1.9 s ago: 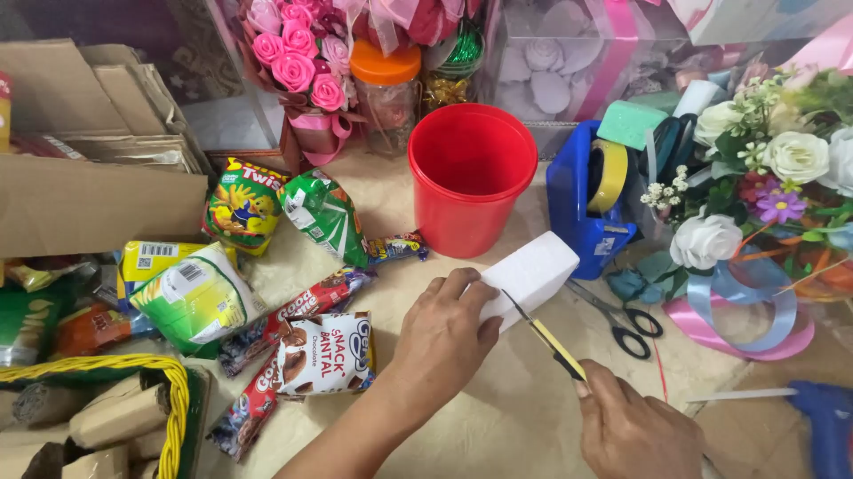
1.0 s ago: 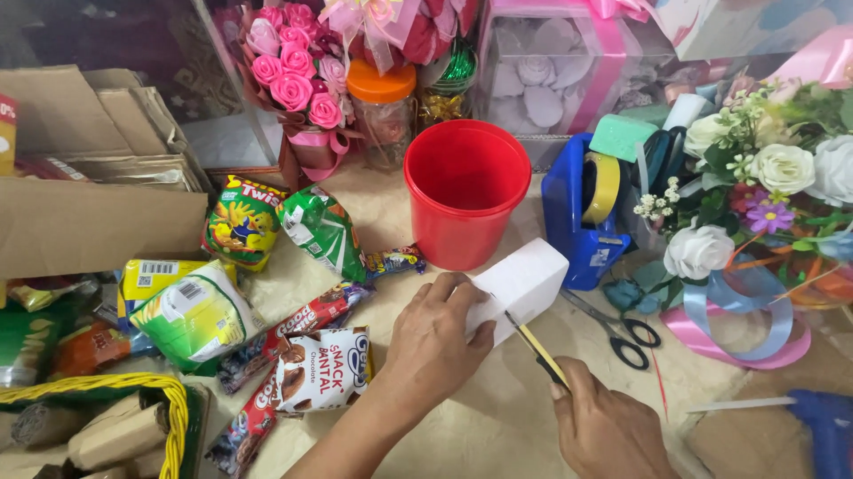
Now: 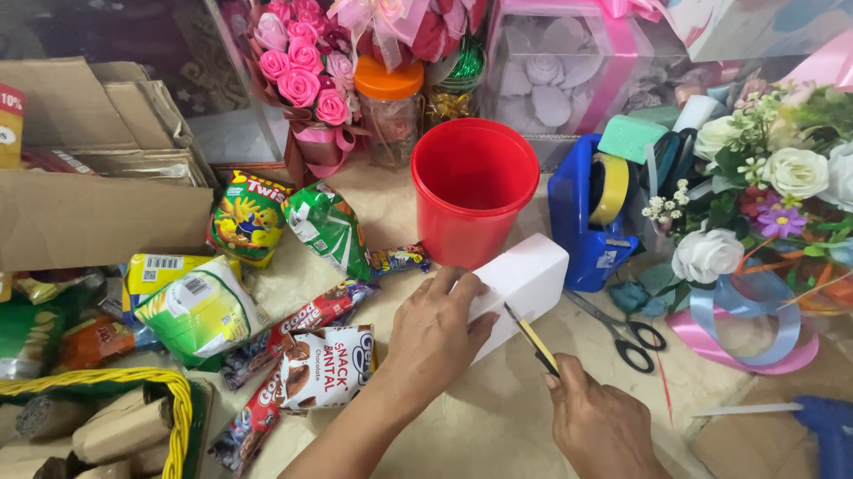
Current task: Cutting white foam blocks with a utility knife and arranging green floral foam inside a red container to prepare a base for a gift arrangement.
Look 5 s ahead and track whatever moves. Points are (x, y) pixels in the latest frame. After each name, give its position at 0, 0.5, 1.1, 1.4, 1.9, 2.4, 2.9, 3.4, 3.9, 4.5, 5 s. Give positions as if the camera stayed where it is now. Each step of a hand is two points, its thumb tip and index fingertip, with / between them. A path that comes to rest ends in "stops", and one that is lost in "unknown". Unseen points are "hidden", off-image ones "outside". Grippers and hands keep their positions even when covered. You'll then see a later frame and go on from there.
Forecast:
white foam block: (510, 291) (511, 291) (513, 293) (542, 333) (529, 363) (516, 302) (525, 291) (508, 289) (503, 295) stops
yellow utility knife: (537, 342) (541, 351) (562, 371) (641, 326) (596, 347) (555, 327) (586, 350) (559, 360) (548, 354) (543, 347) (539, 339)
left hand: (489, 318)/(476, 294) (488, 316)/(476, 292) (490, 322)/(475, 295) (505, 366)/(512, 314) (509, 339)/(486, 298) (498, 389)/(489, 286) (446, 359)/(479, 276) (444, 359)/(464, 278) (449, 362)/(464, 282) (488, 339)/(455, 282) (484, 331)/(457, 286)
right hand: (554, 385)/(561, 373) (560, 396)/(567, 380) (582, 414)/(590, 391) (651, 361)/(655, 343) (604, 385)/(584, 378) (564, 366)/(547, 357) (597, 385)/(584, 369) (578, 404)/(581, 387) (568, 397)/(572, 378) (563, 388)/(570, 378) (559, 382)/(571, 372)

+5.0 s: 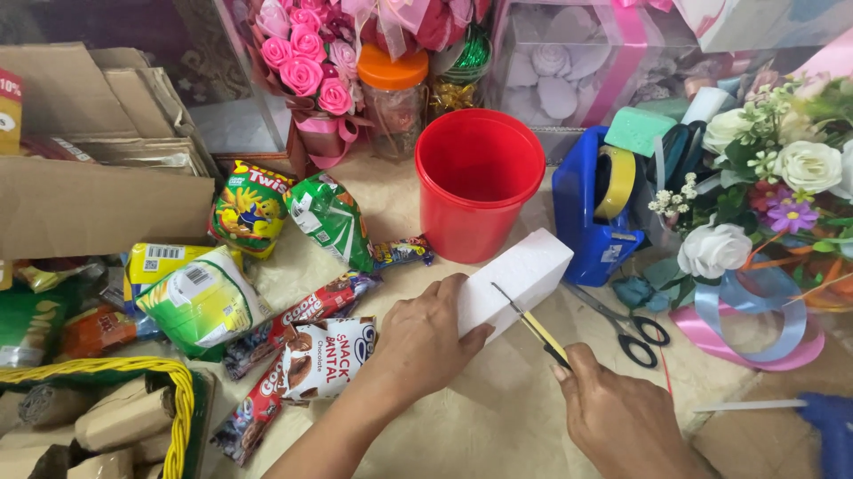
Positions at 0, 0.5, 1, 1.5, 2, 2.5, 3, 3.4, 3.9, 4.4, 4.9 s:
yellow utility knife: (542, 334) (538, 329) (541, 333) (540, 333) (538, 335) (537, 336) (536, 338) (537, 340) (537, 341) (537, 347) (544, 351)

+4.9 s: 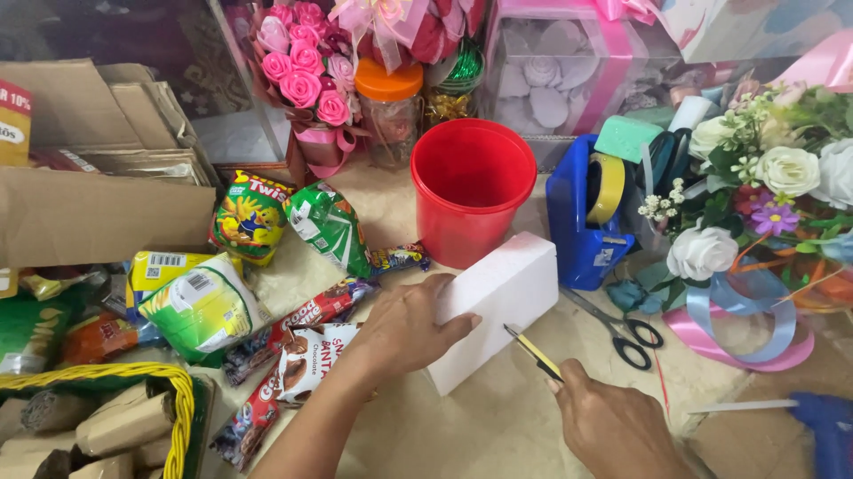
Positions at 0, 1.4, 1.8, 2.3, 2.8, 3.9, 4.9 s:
yellow utility knife: (537, 354) (550, 361) (545, 359) (552, 366) (561, 375) (546, 370) (546, 373)
left hand: (473, 317)/(451, 280) (462, 354)/(464, 269) (489, 374)/(462, 269) (491, 365)/(464, 275) (494, 364)/(470, 276) (499, 366)/(458, 280) (499, 364)/(456, 277)
right hand: (557, 392)/(571, 385) (571, 405)/(588, 399) (566, 397)/(580, 392) (573, 405)/(592, 401) (579, 412)/(605, 416) (564, 409)/(580, 404) (562, 412)/(581, 410)

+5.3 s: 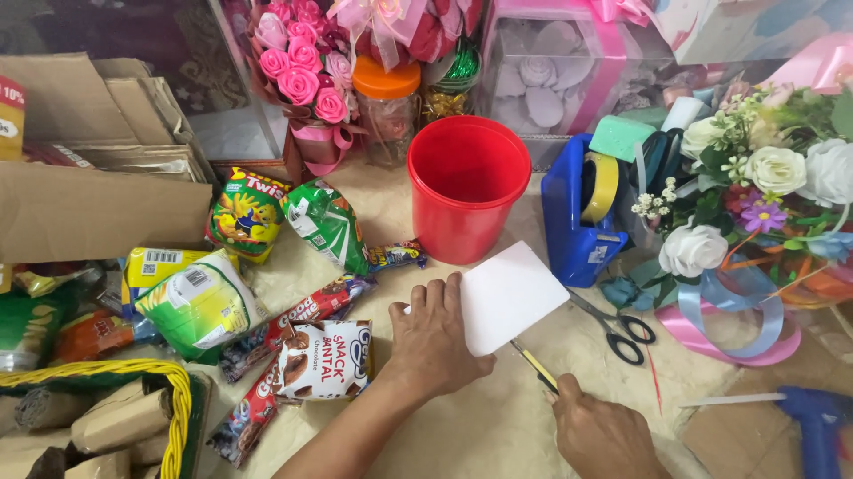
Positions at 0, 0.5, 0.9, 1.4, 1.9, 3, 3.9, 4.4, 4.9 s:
white foam block: (492, 302) (511, 317) (502, 312) (494, 303) (492, 291) (483, 281) stops
yellow utility knife: (538, 369) (569, 366) (559, 354) (561, 359) (544, 346) (521, 336) (512, 341) (512, 349) (517, 354)
left hand: (495, 361)/(453, 276) (505, 346)/(462, 295) (521, 390)/(489, 285) (473, 355)/(467, 306) (482, 339)/(456, 296) (470, 323)/(444, 285) (470, 320)/(442, 275) (468, 319)/(443, 275) (466, 327)/(456, 268)
right hand: (557, 404)/(570, 402) (593, 406)/(613, 404) (580, 397)/(600, 390) (583, 404)/(607, 402) (565, 388)/(586, 385) (545, 379)/(561, 374) (531, 378)/(547, 380) (538, 387)/(546, 387) (536, 384)/(551, 386)

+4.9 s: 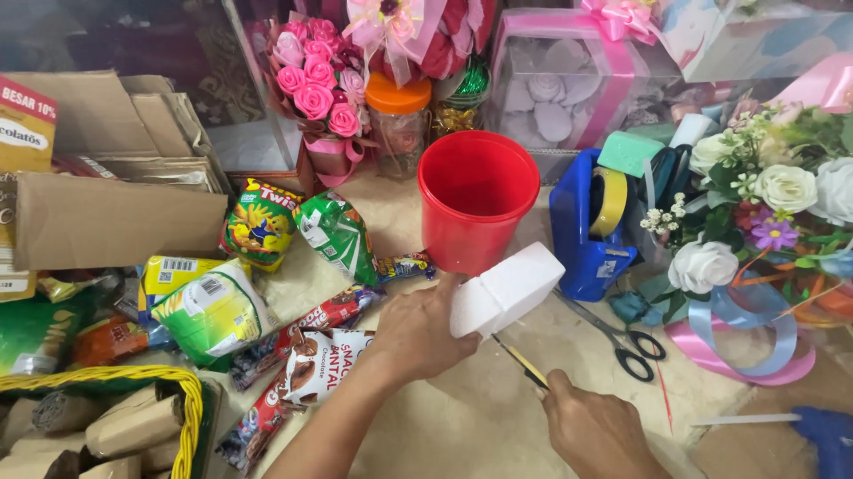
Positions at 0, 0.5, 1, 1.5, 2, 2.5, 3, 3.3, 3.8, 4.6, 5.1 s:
white foam block: (489, 298) (469, 326) (444, 319) (451, 307) (440, 297) (422, 278) (423, 283) (412, 295) (408, 300) stops
white foam block: hidden (552, 293) (515, 278) (518, 285) (511, 291) (502, 283) stops
yellow utility knife: (526, 366) (554, 376) (567, 377) (600, 353) (639, 386) (639, 386) (597, 349) (612, 346) (641, 304) (612, 372) (612, 372)
left hand: (476, 338)/(465, 279) (480, 346)/(484, 278) (457, 329)/(440, 270) (458, 339)/(456, 273) (443, 331)/(448, 261) (439, 295)/(401, 237) (450, 301)/(415, 239) (429, 295)/(401, 234) (401, 286)/(370, 224) (422, 288)/(385, 215) (582, 469)/(611, 376)
right hand: (545, 397)/(561, 398) (568, 408)/(580, 406) (582, 408)/(594, 409) (613, 381)/(627, 345) (516, 318)/(519, 253) (580, 294)/(585, 235) (616, 378)/(601, 338) (635, 376)/(622, 337) (670, 330)/(664, 280) (622, 360)/(617, 324) (658, 142)/(659, 116)

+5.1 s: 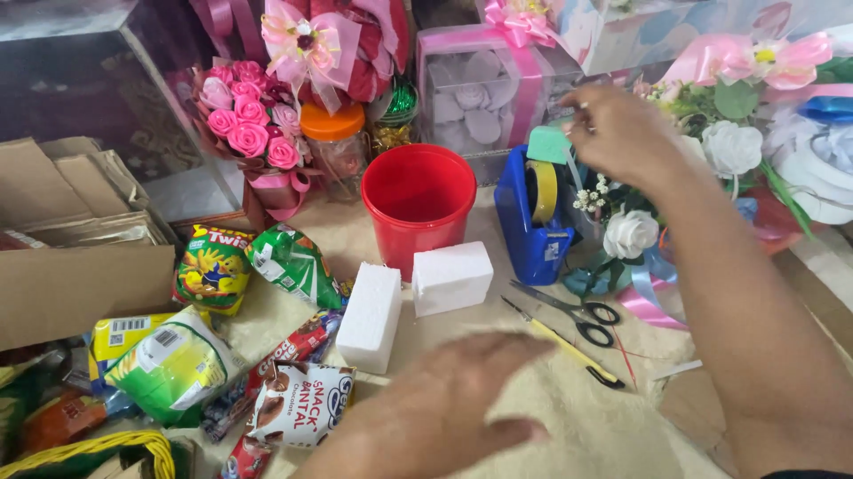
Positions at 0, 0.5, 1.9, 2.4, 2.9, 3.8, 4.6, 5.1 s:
green floral foam piece: (549, 144) hidden (491, 356) (483, 359) (479, 358) (527, 344) stops
left hand: (540, 433)/(554, 344) (469, 332)/(466, 256) (462, 369)/(492, 316) (477, 369)/(484, 302) (483, 358)/(480, 297) (501, 334)/(520, 305) (495, 335)/(514, 313) (494, 336)/(516, 314)
right hand: (564, 133)/(562, 110) (525, 156)/(537, 119) (638, 288)/(645, 291) (614, 292)/(633, 295) (656, 296)/(668, 297) (549, 138)/(551, 134) (574, 151)/(555, 123) (577, 152)/(560, 110)

